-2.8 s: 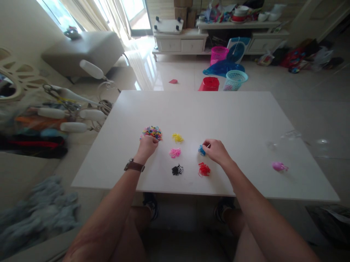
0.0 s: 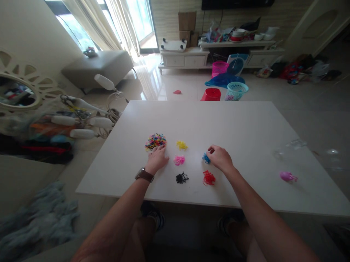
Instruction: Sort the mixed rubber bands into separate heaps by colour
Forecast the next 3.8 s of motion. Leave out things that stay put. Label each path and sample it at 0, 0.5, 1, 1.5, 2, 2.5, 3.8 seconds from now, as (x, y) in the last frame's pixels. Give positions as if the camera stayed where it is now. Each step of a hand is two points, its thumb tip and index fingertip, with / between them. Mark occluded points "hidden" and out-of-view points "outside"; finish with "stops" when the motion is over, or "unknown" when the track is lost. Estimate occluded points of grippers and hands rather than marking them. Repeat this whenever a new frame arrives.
red rubber band: hidden hidden (191, 159) (195, 160) (208, 168) (210, 172) hidden
left hand: (168, 157)/(168, 150) (168, 151)/(168, 152) (191, 164)/(190, 160) (185, 173)/(190, 171) (186, 174)/(189, 171) (185, 169)/(186, 166) (167, 153)/(156, 146)
right hand: (208, 153)/(208, 152) (208, 153)/(207, 154) (189, 160)/(188, 160) (195, 156)/(195, 157) (207, 165)/(205, 165) (213, 174)/(212, 173) (208, 164)/(207, 163)

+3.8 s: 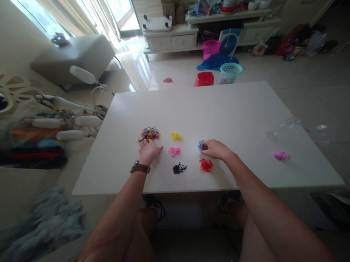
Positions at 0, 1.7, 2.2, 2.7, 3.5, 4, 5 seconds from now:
right hand: (203, 152)/(203, 152) (201, 153)/(202, 154) (201, 153)/(201, 154) (201, 153)/(201, 154) (201, 154)/(201, 155) (201, 155)/(200, 156) (193, 148)/(194, 148)

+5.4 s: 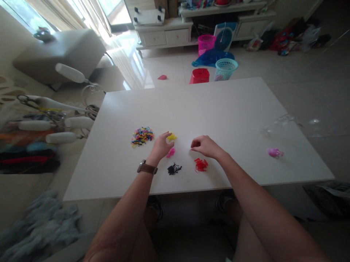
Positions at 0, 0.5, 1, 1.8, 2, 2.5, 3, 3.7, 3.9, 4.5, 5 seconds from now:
red rubber band: (190, 151) (198, 157) (205, 163) hidden hidden hidden hidden hidden hidden hidden hidden
pink rubber band: hidden hidden hidden hidden hidden hidden (182, 141) (184, 143) (178, 150) hidden hidden
blue rubber band: hidden hidden hidden hidden hidden hidden (183, 139) (172, 131) (168, 129) (172, 133) (178, 135)
left hand: (172, 143)/(173, 134) (161, 136)/(161, 132) (141, 136)/(141, 133) (150, 139)/(151, 138) (147, 137)/(148, 136) (155, 134)/(152, 137) (183, 142)/(182, 141) (174, 133)/(173, 132) (169, 131)/(168, 130) (173, 134)/(173, 132) (179, 138)/(179, 135)
right hand: (192, 150)/(192, 150) (203, 157)/(201, 157) (208, 164)/(205, 161) (204, 155)/(201, 152) (203, 155)/(200, 152) (201, 154)/(199, 152) (186, 141)/(184, 136) (185, 143)/(184, 144) (179, 150)/(178, 152) (177, 133)/(176, 136) (179, 133)/(181, 134)

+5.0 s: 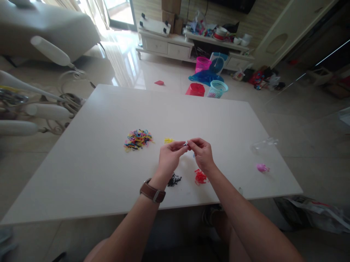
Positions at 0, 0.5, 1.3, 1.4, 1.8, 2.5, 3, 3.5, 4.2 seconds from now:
blue rubber band: (186, 143) (193, 140) hidden hidden hidden hidden hidden hidden hidden
red rubber band: hidden (189, 148) (191, 149) (191, 149) (195, 154) (203, 172) hidden hidden hidden
left hand: (190, 147)/(188, 143) (192, 150)/(190, 148) (195, 148)/(190, 147) (196, 150)/(191, 148) (191, 150)/(188, 150) (178, 177)/(177, 176) (167, 158)/(163, 158) (151, 153)/(142, 144) unknown
right hand: (188, 142)/(189, 142) (194, 141)/(196, 141) (197, 146)/(196, 147) (193, 149)/(190, 148) (194, 152)/(195, 154) (207, 173)/(208, 174) (205, 171)/(209, 173) (203, 169)/(203, 170) (201, 169)/(200, 168)

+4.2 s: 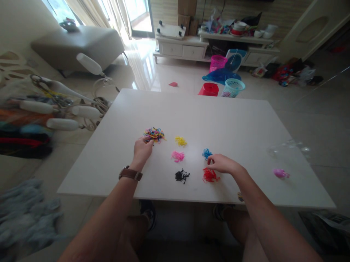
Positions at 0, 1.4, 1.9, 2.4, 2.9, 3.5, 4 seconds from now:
right hand: (209, 167)/(209, 167) (208, 167)/(207, 167) (214, 172)/(213, 172) (219, 208)/(217, 190) outside outside outside/(230, 258)

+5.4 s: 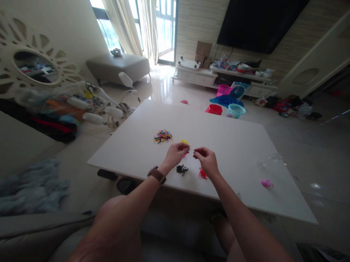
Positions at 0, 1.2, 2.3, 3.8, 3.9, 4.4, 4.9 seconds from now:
heap of mixed-colour rubber bands: (163, 136) (163, 136) (163, 136) hidden hidden hidden (160, 146)
black rubber band: (194, 155) (183, 166) hidden hidden hidden hidden hidden
left hand: (189, 149)/(190, 149) (187, 151)/(187, 150) (172, 158)/(174, 154) (167, 140)/(167, 139) (166, 143)/(165, 142) (174, 139)/(175, 134) (165, 140)/(163, 144)
right hand: (194, 152)/(193, 151) (186, 163)/(183, 165) (208, 156)/(207, 155) (214, 161)/(211, 163) (212, 162)/(210, 164) (205, 163)/(202, 166) (200, 166)/(198, 168)

